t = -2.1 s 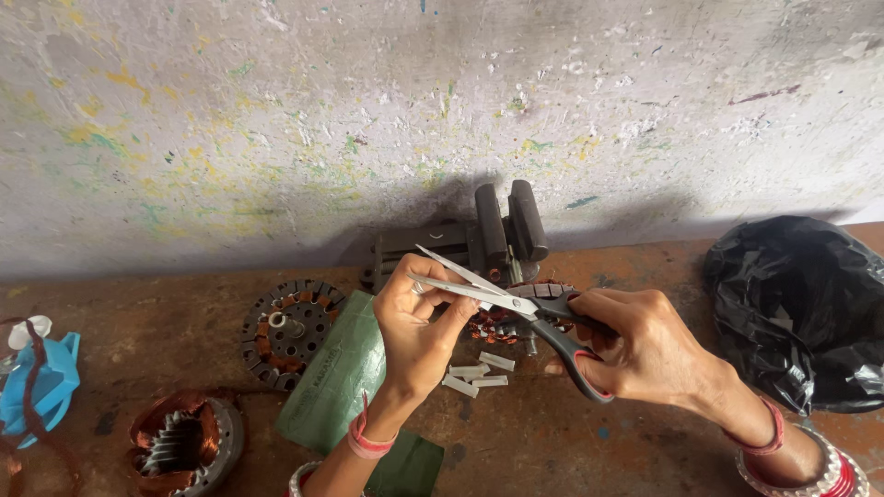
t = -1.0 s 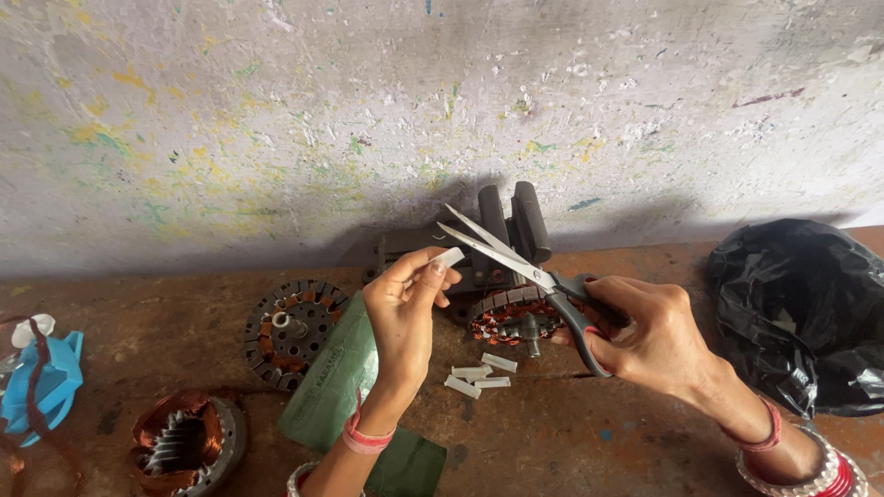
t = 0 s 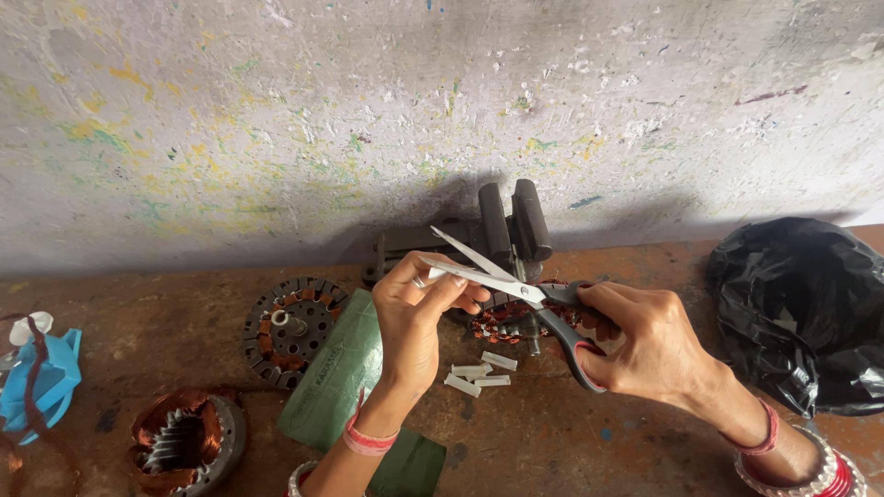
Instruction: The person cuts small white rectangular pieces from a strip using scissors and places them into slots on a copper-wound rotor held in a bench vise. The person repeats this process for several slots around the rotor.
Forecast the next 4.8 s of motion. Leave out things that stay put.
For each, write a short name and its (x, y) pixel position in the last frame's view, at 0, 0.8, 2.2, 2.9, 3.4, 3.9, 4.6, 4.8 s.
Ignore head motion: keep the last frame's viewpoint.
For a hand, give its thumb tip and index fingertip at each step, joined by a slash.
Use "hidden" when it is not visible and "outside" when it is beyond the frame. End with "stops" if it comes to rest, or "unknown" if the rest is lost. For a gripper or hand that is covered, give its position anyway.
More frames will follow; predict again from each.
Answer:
white insulation strip: (439, 268) (452, 267) (462, 282) (456, 284) (471, 286) (489, 301) (480, 286) (480, 285)
left hand: (457, 272)/(462, 271) (463, 279)/(466, 276) (479, 291)/(491, 290) (475, 289)/(487, 289) (460, 276)/(470, 272) (480, 291)/(489, 290) (473, 287)/(467, 284) (475, 285)/(473, 282)
right hand: (578, 339)/(584, 303) (585, 347)/(579, 304) (560, 374)/(585, 332) (565, 363)/(579, 333) (577, 347)/(579, 323) (575, 354)/(581, 322) (560, 357)/(585, 319) (557, 356)/(582, 312)

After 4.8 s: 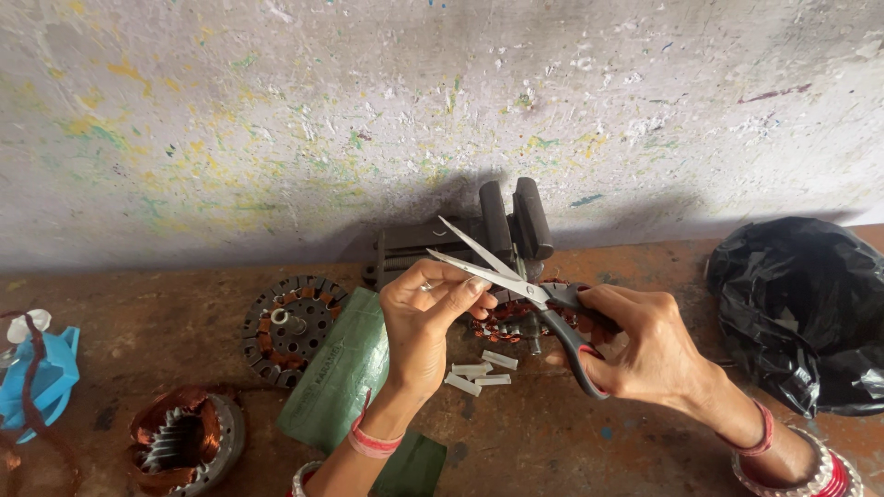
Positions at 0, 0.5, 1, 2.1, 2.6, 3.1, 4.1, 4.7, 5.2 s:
scissors with black and red handles: (536, 293) (538, 299) (533, 302) (515, 326) (520, 327) (475, 397) (483, 411) stops
white insulation strip: (479, 283) (475, 273) (490, 281) (461, 284) (454, 272) (412, 241) (537, 339) (543, 337) (566, 310)
left hand: (474, 283)/(472, 280) (464, 280)/(471, 278) (474, 285)/(482, 282) (449, 286)/(456, 271) (443, 272)/(442, 258) (405, 244)/(403, 234) (528, 337)/(533, 339) (497, 325)/(487, 340) (462, 364)/(455, 362)
right hand: (557, 354)/(582, 310) (563, 365)/(587, 311) (555, 368)/(580, 323) (558, 368)/(556, 381) (554, 381)/(539, 380) (531, 420)/(513, 369) (547, 359)/(553, 322) (558, 341)/(562, 335) (587, 314)/(590, 308)

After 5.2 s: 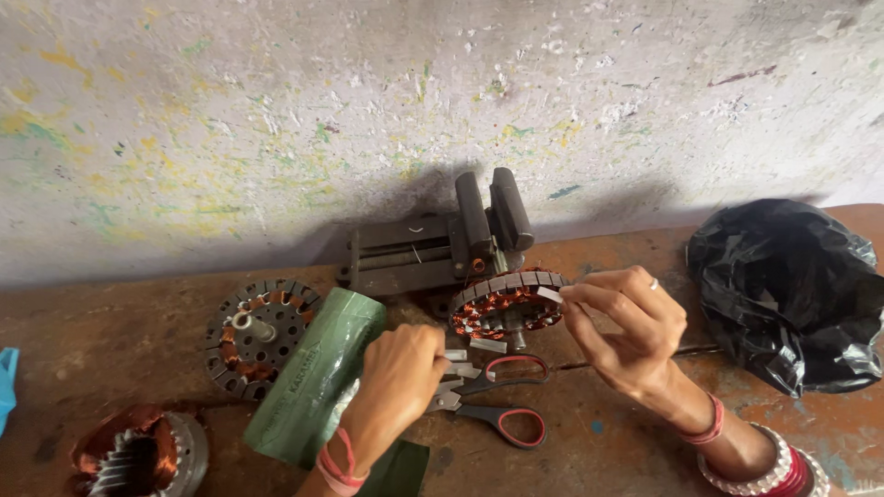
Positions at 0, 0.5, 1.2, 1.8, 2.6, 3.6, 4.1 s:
white insulation strip: (550, 294) (547, 298) (534, 328) (531, 328) (537, 316) (557, 259) (601, 263)
copper-wound rotor with shaft: (508, 304) (508, 304) (508, 304) (508, 304) (508, 304) (518, 293) (524, 279)
left hand: (445, 360)/(437, 359) (418, 322)/(425, 309) (532, 340)/(529, 316) (520, 335)/(522, 314) (496, 317)/(484, 281) (488, 294)/(486, 266) (516, 292)/(507, 258)
right hand: (571, 297)/(574, 290) (565, 300)/(571, 297) (550, 325)/(556, 317) (540, 341)/(549, 312) (551, 325)/(555, 311) (570, 264)/(563, 269) (608, 275)/(613, 270)

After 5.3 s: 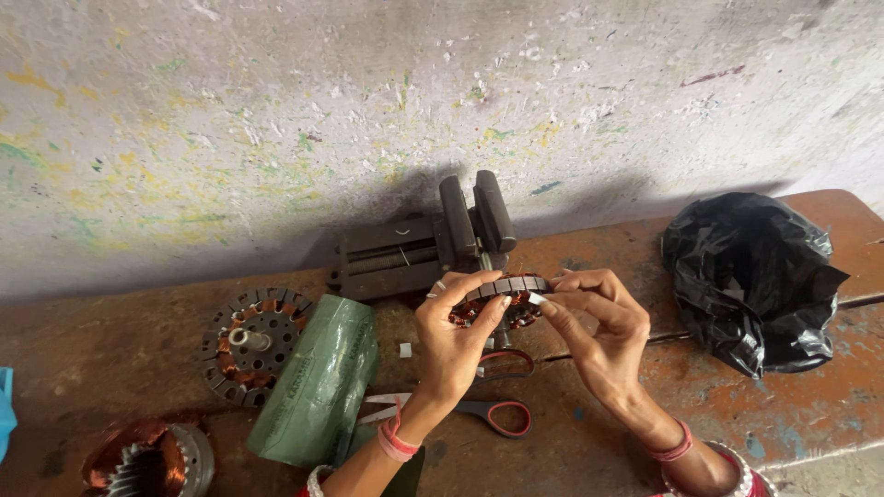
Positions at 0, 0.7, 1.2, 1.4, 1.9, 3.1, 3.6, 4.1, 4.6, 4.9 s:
white insulation strip: (537, 300) (528, 303) (535, 302) (533, 304) (536, 302) (524, 296) (526, 300) (541, 340) (509, 386) (509, 386)
small white insulation piece: (406, 349) (406, 349) (406, 349) (406, 349) (406, 349) (406, 349) (411, 347) (415, 345) (420, 343) (478, 327)
left hand: (506, 300)/(501, 273) (504, 304)/(500, 274) (504, 304)/(501, 275) (505, 303)/(500, 275) (508, 302)/(502, 274) (506, 302)/(503, 274) (445, 280)/(446, 265) (404, 343)/(414, 336) (419, 339)/(419, 335) (468, 323)/(464, 314)
right hand: (544, 308)/(548, 298) (537, 309)/(539, 304) (548, 306)/(551, 298) (547, 309)/(550, 298) (548, 307)/(550, 298) (522, 318)/(528, 294) (539, 314)/(545, 298) (560, 333)/(545, 329) (536, 339)/(530, 333) (503, 352)/(503, 324)

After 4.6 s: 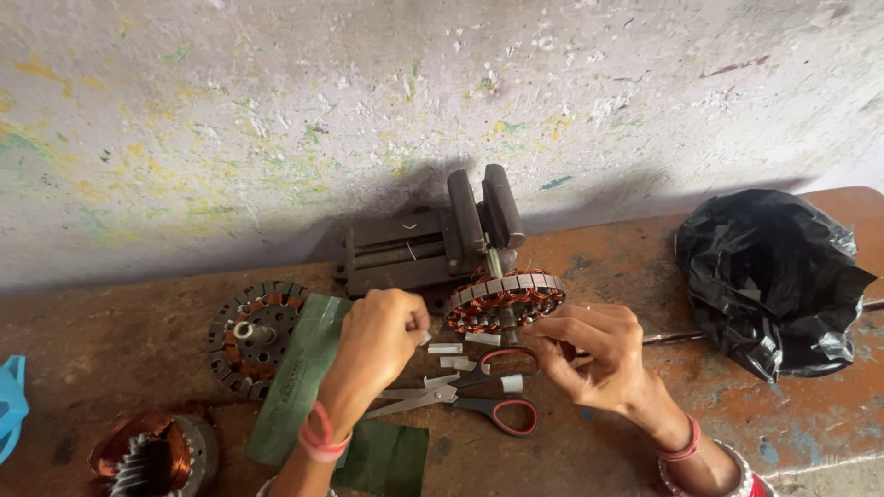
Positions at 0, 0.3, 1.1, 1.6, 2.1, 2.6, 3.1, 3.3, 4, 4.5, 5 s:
small white insulation piece: (423, 337) (481, 321) (518, 334) (511, 339) (517, 343) (522, 350) (514, 335) (512, 337) (511, 334) (527, 313) (540, 290)
left hand: (422, 333)/(423, 329) (471, 317)/(468, 309) (516, 345)/(520, 327) (510, 346)/(510, 340) (511, 349)/(512, 350) (511, 348)/(518, 358) (503, 336)/(506, 328) (498, 334)/(498, 325) (502, 328)/(500, 324) (504, 331)/(501, 311) (507, 296)/(497, 274)
right hand: (540, 335)/(534, 329) (506, 348)/(507, 319) (527, 332)/(528, 328) (527, 343)/(521, 328) (527, 355)/(521, 332) (528, 344)/(524, 332) (531, 338)/(522, 325) (523, 349)/(515, 325) (524, 341)/(521, 318) (539, 321)/(538, 314) (546, 300)/(551, 285)

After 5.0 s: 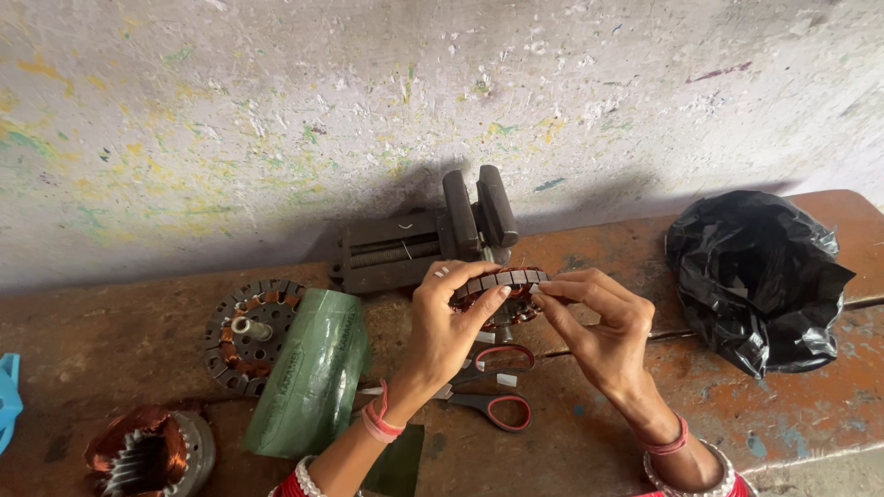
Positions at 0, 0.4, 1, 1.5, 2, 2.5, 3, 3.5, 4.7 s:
small white insulation piece: (535, 289) (533, 290) (533, 293) (528, 316) (561, 350) (538, 330) (515, 309) (486, 318) (494, 325)
left hand: (502, 294)/(493, 273) (509, 292)/(503, 275) (514, 297)/(505, 278) (520, 318)/(516, 302) (497, 317)/(493, 310) (493, 316)/(490, 306) (505, 330)/(505, 321) (485, 319)/(484, 322) (489, 329)/(492, 335)
right hand: (541, 298)/(546, 284) (539, 301)/(544, 285) (544, 303)/(546, 287) (542, 324)/(543, 311) (563, 289)/(559, 288) (567, 341)/(563, 341) (530, 314)/(522, 292) (499, 323)/(493, 306) (499, 335)/(502, 314)

